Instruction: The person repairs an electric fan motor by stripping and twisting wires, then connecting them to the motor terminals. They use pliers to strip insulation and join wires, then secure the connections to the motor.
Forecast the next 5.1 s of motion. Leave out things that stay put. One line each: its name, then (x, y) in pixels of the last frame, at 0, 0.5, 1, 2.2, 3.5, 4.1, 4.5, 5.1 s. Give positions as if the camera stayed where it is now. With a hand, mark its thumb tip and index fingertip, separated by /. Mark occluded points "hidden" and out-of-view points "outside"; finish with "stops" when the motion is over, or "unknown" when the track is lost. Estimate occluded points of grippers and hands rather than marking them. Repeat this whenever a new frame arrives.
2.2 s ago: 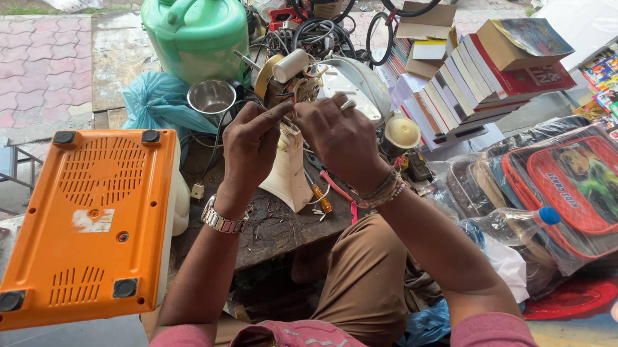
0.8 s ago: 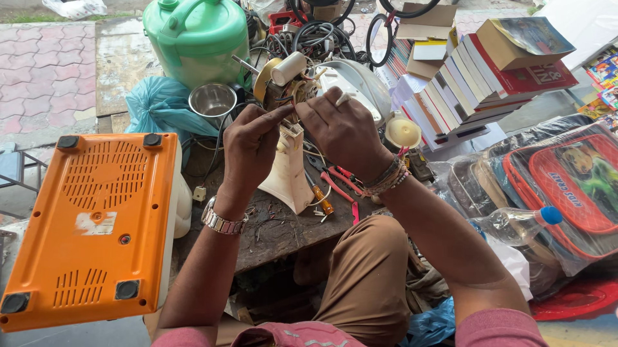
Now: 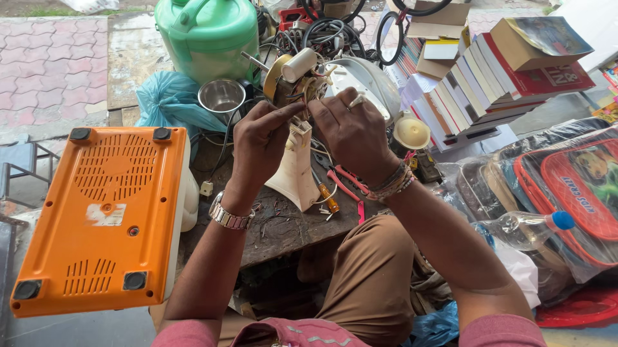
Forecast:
short black wire piece: hidden hidden hidden hidden hidden (266, 186) (281, 181) (293, 176)
thin motor lead wires: (305, 102) (309, 101) (304, 102) (304, 103) (277, 111) stops
left hand: (288, 119)/(301, 103) (288, 118)/(302, 102) (290, 118)/(301, 102) (287, 118)/(300, 103) (273, 206)/(272, 205) (267, 186)/(264, 184) (270, 176)/(270, 174) (290, 183)/(288, 179)
right hand: (321, 120)/(318, 106) (319, 118)/(320, 101) (311, 109)/(309, 108) (317, 121)/(310, 103) (327, 203)/(327, 195) (318, 207)/(320, 200) (301, 193)/(302, 183) (301, 174)/(299, 174)

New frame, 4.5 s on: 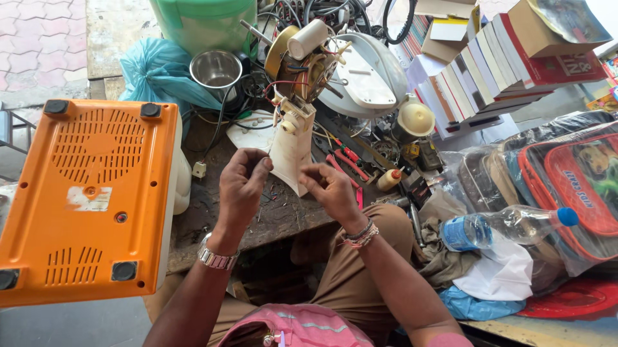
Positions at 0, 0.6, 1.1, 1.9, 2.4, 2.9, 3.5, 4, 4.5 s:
short black wire piece: (280, 166) (294, 161) (280, 86) (299, 74) (313, 73) (309, 76) (318, 77) (324, 80) (323, 74)
thin motor lead wires: (278, 87) (278, 87) (287, 91) (302, 84) (313, 84) (307, 85) (312, 87) (316, 89) (317, 87)
left hand: (268, 159)/(268, 158) (290, 169)/(288, 165) (262, 84)/(256, 76) (290, 81)/(285, 67) (310, 76)/(309, 72) (294, 72)/(288, 60) (313, 79)/(308, 74) (319, 88)/(320, 76) (320, 87)/(319, 74)
right hand: (301, 178)/(302, 167) (303, 160)/(300, 158) (304, 82)/(300, 69) (308, 80)/(312, 74) (327, 83)/(324, 79) (328, 92)/(329, 85) (330, 92)/(330, 84) (329, 87)/(328, 79) (335, 94)/(331, 73)

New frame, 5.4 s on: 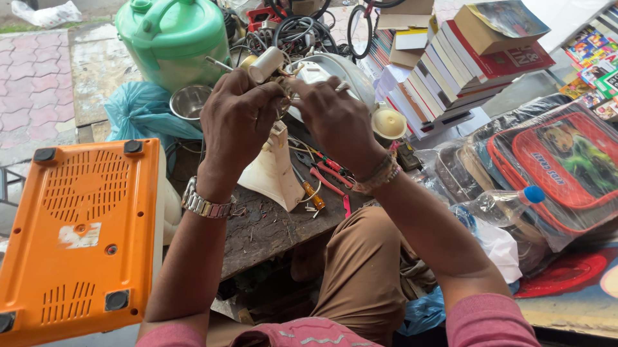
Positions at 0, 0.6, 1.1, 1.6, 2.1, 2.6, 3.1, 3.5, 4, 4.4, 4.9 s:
short black wire piece: (285, 90) (287, 95) (284, 95) (286, 95) (282, 94) (284, 96) (242, 111) (250, 138) (254, 148) (248, 146) (251, 134)
thin motor lead wires: (285, 101) (284, 103) (282, 105) (284, 105) (281, 107) (282, 108) (253, 106) (253, 106) (253, 106) (253, 106) (250, 111)
left hand: (279, 101)/(280, 90) (278, 100)/(277, 91) (278, 98)/(279, 89) (281, 100)/(282, 90) (278, 99)/(279, 89) (276, 100)/(277, 90) (229, 124)/(226, 114) (238, 144)/(243, 137) (250, 155)/(251, 147) (237, 143)/(236, 141) (239, 137)/(239, 138)
right hand: (297, 107)/(295, 82) (287, 102)/(294, 92) (289, 103)/(292, 104) (295, 90)/(295, 102) (292, 96)/(293, 100) (285, 101)/(289, 93) (303, 136)/(301, 128) (264, 169)/(260, 149) (263, 162)/(262, 154) (266, 147)/(270, 139) (268, 139)/(269, 134)

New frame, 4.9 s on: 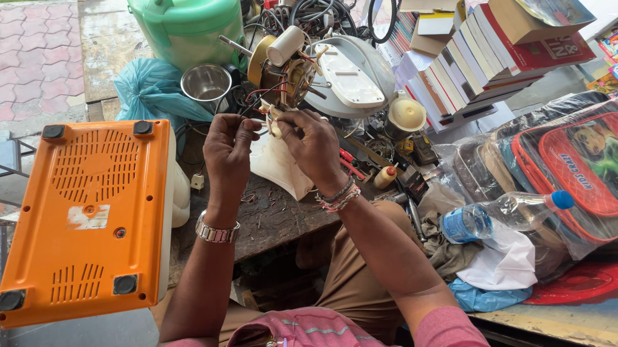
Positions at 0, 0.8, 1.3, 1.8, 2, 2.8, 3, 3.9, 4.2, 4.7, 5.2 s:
short black wire piece: (263, 120) (279, 117) (280, 115) (271, 124) (261, 125) (275, 115) (274, 115) (272, 115) (271, 112) stops
left hand: (251, 123)/(250, 123) (283, 129)/(282, 119) (282, 119)/(278, 110) (270, 148)/(270, 132) (277, 142)/(274, 131) (280, 129)/(276, 124) (278, 130)/(275, 125) (278, 131)/(276, 124) (275, 127)/(274, 124) stops
right hand: (281, 126)/(282, 120) (289, 130)/(290, 126) (288, 139)/(291, 133) (297, 135)/(298, 129) (297, 135)/(297, 128) (294, 133)/(295, 126) (291, 135)/(291, 125) (287, 131)/(288, 126) (294, 135)/(297, 124) (289, 136)/(288, 124) (298, 124)/(296, 117)

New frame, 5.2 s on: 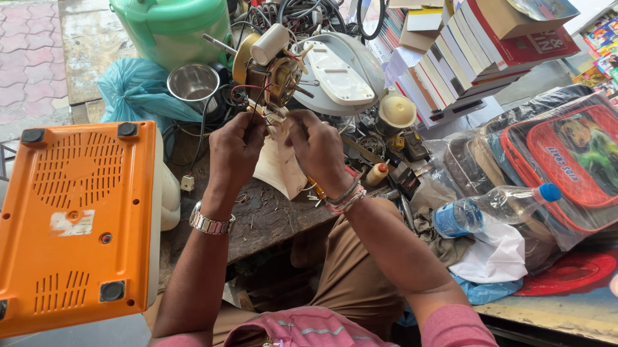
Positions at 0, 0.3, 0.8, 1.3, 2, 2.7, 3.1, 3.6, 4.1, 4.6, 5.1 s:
short black wire piece: (259, 111) (259, 112) (261, 111) (259, 113) (259, 115) (259, 115) (260, 115) (256, 123) stops
right hand: (290, 125)/(287, 117) (283, 132)/(273, 114) (281, 126)/(279, 135) (278, 137)/(278, 124) (278, 136)/(280, 122) (278, 136)/(279, 124) (282, 138)/(284, 132) (273, 138)/(273, 129) (270, 129)/(272, 124) (277, 129)/(277, 127) (284, 133)/(281, 132)

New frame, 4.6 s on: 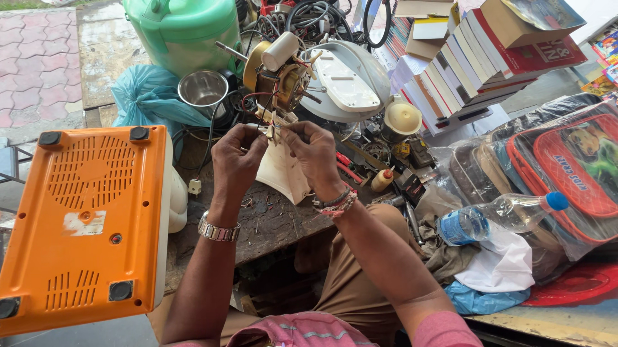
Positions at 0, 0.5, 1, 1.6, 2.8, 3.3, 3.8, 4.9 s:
short black wire piece: (259, 126) (262, 125) (246, 136) stops
left hand: (264, 137)/(263, 134) (269, 135)/(269, 134) (262, 186)/(260, 183) (261, 163)/(258, 158) (272, 132)/(266, 120) (248, 199)/(244, 189) (261, 217)/(250, 200) (261, 221)/(248, 202)
right hand: (283, 133)/(283, 130) (290, 136)/(287, 135) (315, 187)/(311, 188) (279, 221)/(277, 215) (280, 223)/(281, 217) (282, 220)/(282, 214) (280, 218)/(280, 213) (415, 147)/(412, 146)

